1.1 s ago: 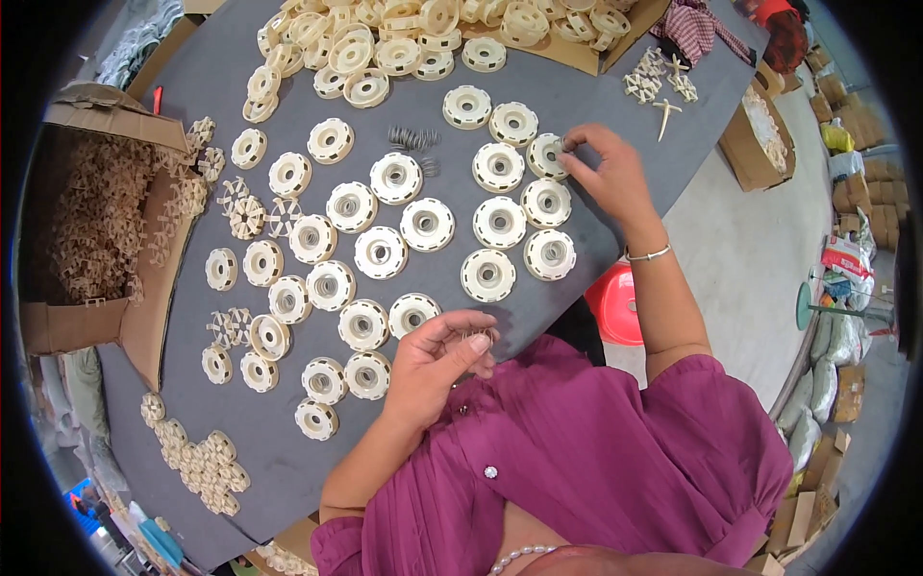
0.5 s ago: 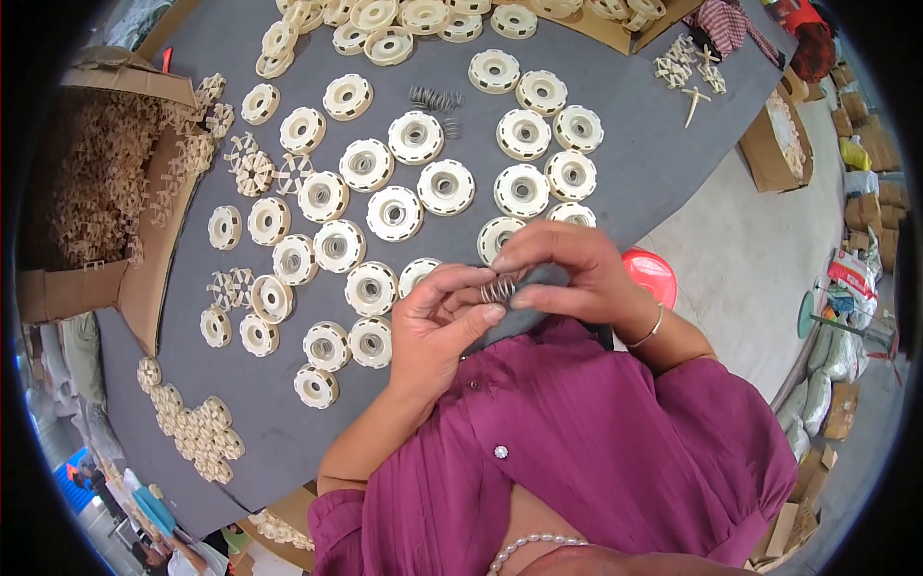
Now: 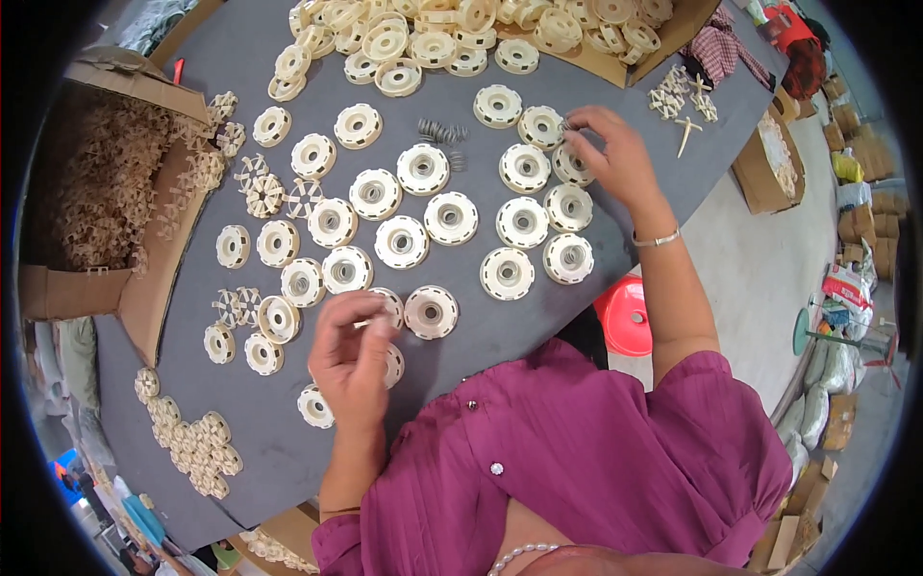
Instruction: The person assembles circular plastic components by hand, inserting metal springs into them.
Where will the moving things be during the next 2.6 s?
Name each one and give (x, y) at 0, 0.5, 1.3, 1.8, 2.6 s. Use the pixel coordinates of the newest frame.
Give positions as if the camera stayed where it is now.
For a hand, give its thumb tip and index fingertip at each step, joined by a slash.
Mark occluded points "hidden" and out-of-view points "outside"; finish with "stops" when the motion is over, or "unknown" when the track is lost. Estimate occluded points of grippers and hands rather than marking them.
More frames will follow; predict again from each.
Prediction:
metal coil spring: (567, 127) (548, 126) (536, 127) (527, 127) hidden
bunch of metal springs: (440, 131) (440, 131) (452, 138) (452, 320) (450, 355)
left hand: (380, 323)/(372, 303) (218, 314)/(213, 305) (378, 235)/(376, 216) (440, 289)/(493, 285) (470, 347)/(491, 337)
right hand: (568, 144)/(568, 132) (561, 129)/(563, 120) (481, 151)/(440, 135) (457, 203)/(428, 186) (454, 136)/(442, 118)

